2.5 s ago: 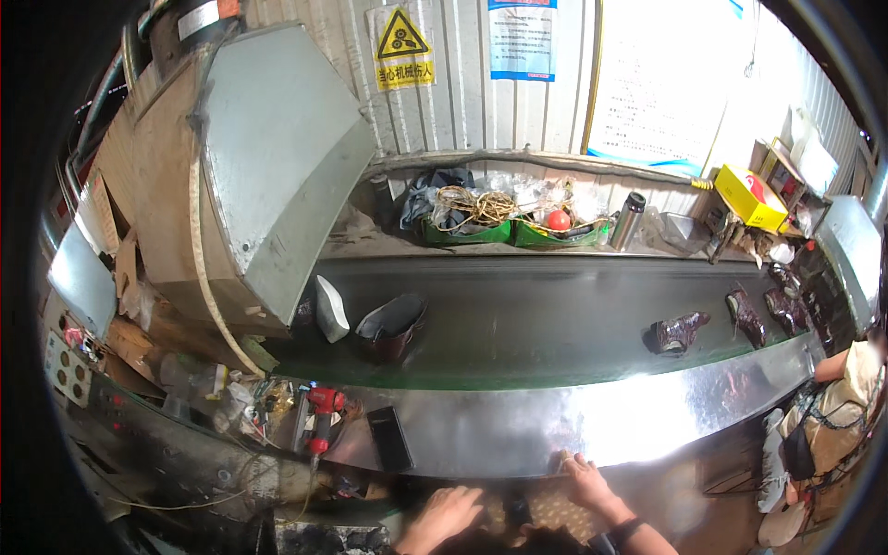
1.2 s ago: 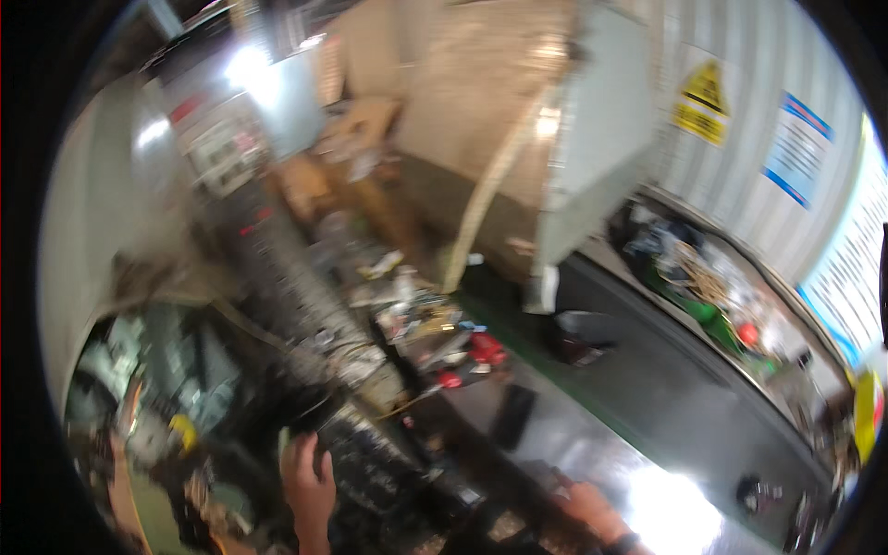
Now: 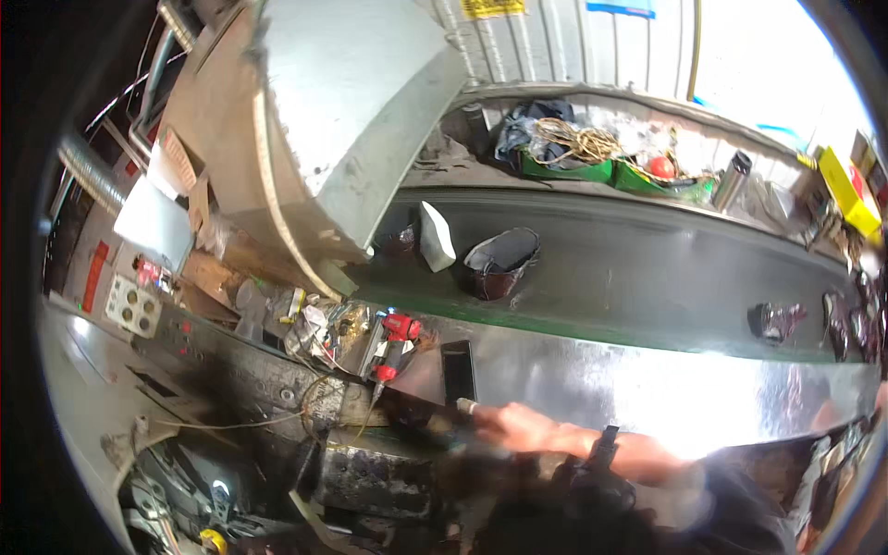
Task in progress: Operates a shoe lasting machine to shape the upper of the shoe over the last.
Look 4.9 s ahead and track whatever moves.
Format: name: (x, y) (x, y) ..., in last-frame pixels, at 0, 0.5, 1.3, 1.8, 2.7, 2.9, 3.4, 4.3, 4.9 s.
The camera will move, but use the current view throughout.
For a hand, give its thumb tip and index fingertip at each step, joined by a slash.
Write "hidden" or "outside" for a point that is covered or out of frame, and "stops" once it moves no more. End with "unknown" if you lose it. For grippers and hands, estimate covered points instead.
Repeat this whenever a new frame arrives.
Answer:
burgundy leather shoe on last: (465, 469) (472, 460) (762, 295) stops
burgundy leather shoe upper: (501, 262) (501, 262) (501, 262) (513, 262) (616, 375) (650, 373) (653, 374) (560, 410) (547, 426)
pale green shoe last: (436, 237) (436, 237) (436, 237) (436, 237) (436, 237) (492, 251) (575, 390) hidden hidden
left hand: outside (398, 480)/(427, 469) (502, 424)/(508, 419) (501, 302)/(505, 269) (469, 240)/(454, 218) (479, 287)/(479, 254) (600, 456)/(608, 452) (534, 364)/(525, 372) (537, 385)/(516, 388)
right hand: (485, 433)/(472, 408) (521, 398)/(499, 388) (575, 409)/(580, 377) (620, 386)/(630, 361) (639, 394)/(644, 382) (674, 401)/(681, 388) (681, 422)/(687, 400) (591, 473)/(615, 436) (590, 471)/(596, 426)

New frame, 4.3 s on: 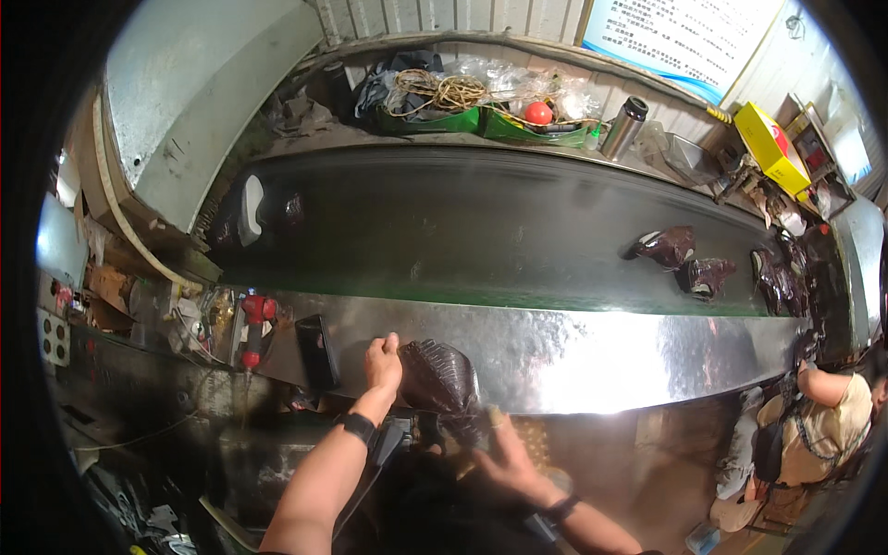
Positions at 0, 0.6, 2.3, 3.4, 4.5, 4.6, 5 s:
burgundy leather shoe upper: (441, 382) (411, 409) (199, 546) (198, 543) outside outside outside
left hand: (398, 335)/(393, 345) (393, 361)/(374, 365) outside outside/(213, 548) outside outside outside
right hand: (477, 452)/(495, 411) (467, 454)/(469, 402) (208, 537)/(206, 525) (203, 534)/(212, 535) (247, 537)/(232, 524) stops

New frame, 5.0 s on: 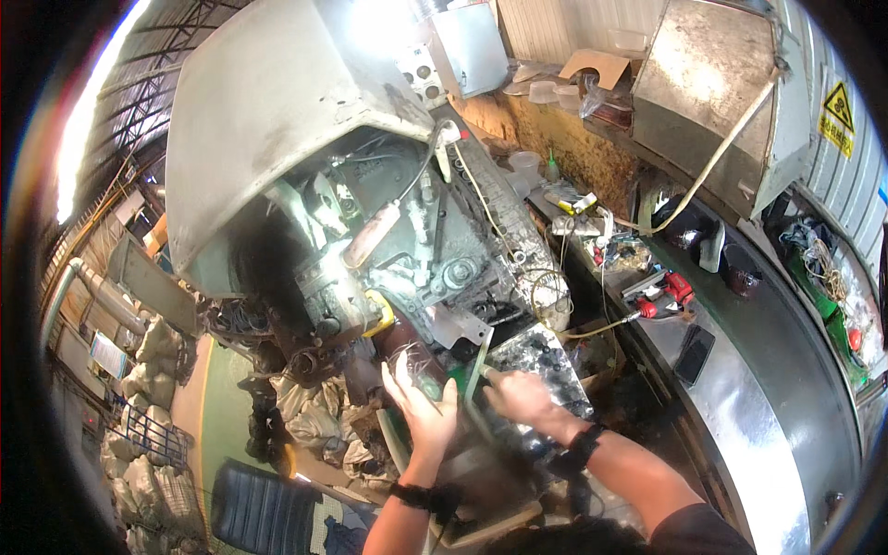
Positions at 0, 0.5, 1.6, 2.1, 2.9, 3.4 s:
right hand: (490, 389)/(492, 375) (490, 387)/(490, 371) (490, 383)/(491, 375) (492, 383)/(490, 373) (493, 383)/(493, 374) (506, 399)/(504, 388)

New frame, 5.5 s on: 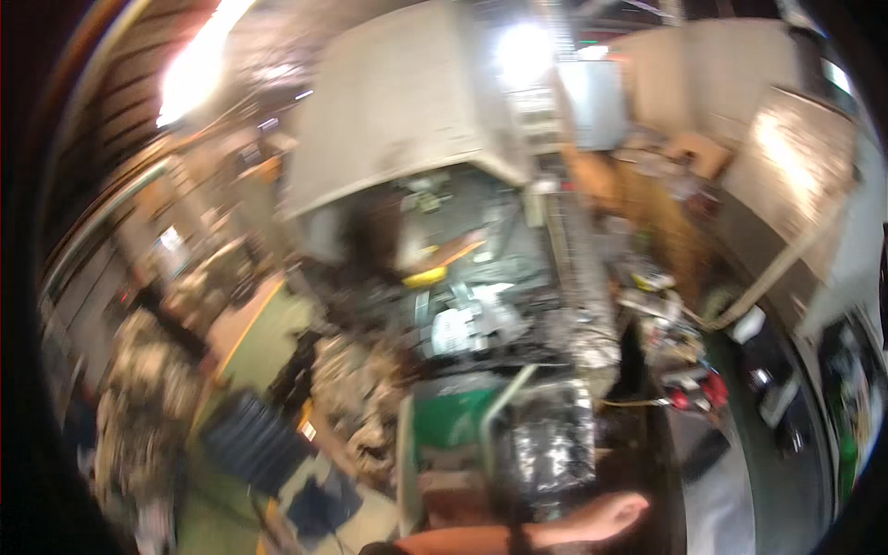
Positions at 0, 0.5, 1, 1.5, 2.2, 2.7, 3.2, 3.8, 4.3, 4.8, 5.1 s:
burgundy leather shoe upper: (791, 433) (791, 433) (791, 433) (803, 446) (733, 552) outside (721, 535) (710, 544) outside (631, 501) (461, 419)
pale green shoe last: (776, 402) (776, 402) (776, 402) (776, 402) (777, 393) (751, 511) hidden hidden outside outside (476, 496)
left hand: (638, 513)/(645, 502) (619, 527)/(615, 523) (620, 492)/(617, 487) (717, 482)/(720, 477) (752, 423)/(771, 396) outside (736, 489)/(727, 493) (718, 499)/(713, 501) (724, 520)/(716, 505) (658, 439)/(640, 432) (424, 356)/(441, 361)
right hand: (728, 539)/(738, 522) (801, 478)/(789, 477) (769, 441)/(765, 449) (798, 475)/(803, 470) outside outside outside outside outside (661, 519)/(675, 494) (502, 438)/(500, 436)

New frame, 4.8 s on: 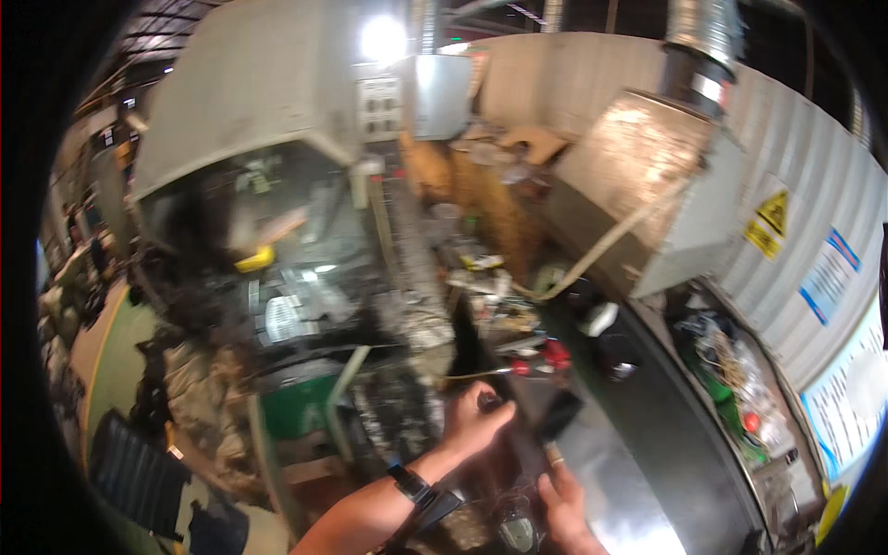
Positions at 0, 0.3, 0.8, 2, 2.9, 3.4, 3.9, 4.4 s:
burgundy leather shoe upper: (499, 465) (319, 406) (288, 338) (300, 347) (299, 338) (283, 337) (286, 347) (282, 348)
pale green shoe last: (516, 531) (325, 472) (280, 380) (288, 392) (288, 386) (275, 369) stops
left hand: (511, 405)/(492, 401) (274, 344)/(290, 349) (264, 355)/(275, 353) (274, 366)/(294, 363) (272, 361)/(300, 359) (313, 381)/(265, 351) (308, 381)/(263, 352) (305, 381)/(263, 350)
right hand: (537, 479)/(544, 455) (358, 419)/(357, 418) (313, 354)/(322, 351) (325, 357)/(311, 367) (326, 354)/(318, 366) (347, 402)/(351, 392) (352, 390)/(353, 384) (351, 386)/(351, 381)

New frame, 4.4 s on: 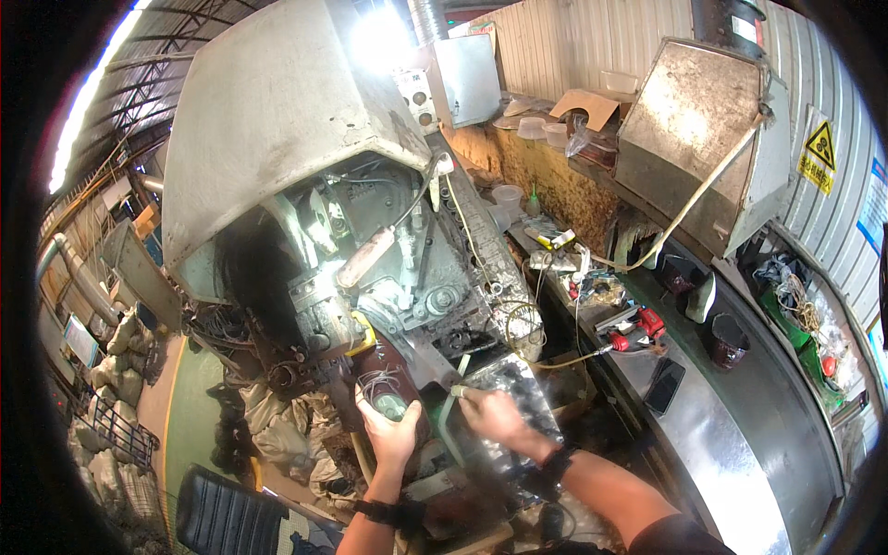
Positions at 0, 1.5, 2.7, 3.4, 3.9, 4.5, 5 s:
burgundy leather shoe upper: (382, 375) (382, 374) (381, 371) (450, 470) (562, 489) (816, 498) hidden
pale green shoe last: (390, 407) (390, 407) (392, 412) (474, 461) (565, 495) (816, 494) hidden
left hand: (414, 405)/(361, 382) (414, 406)/(363, 383) (417, 410)/(363, 389) (395, 486)/(418, 459) (505, 470)/(561, 500) (616, 485)/(614, 483) (630, 479)/(625, 476)
right hand: (464, 400)/(463, 394) (468, 396)/(467, 392) (477, 406)/(476, 399) (522, 374)/(474, 389) (658, 454)/(636, 445) unknown

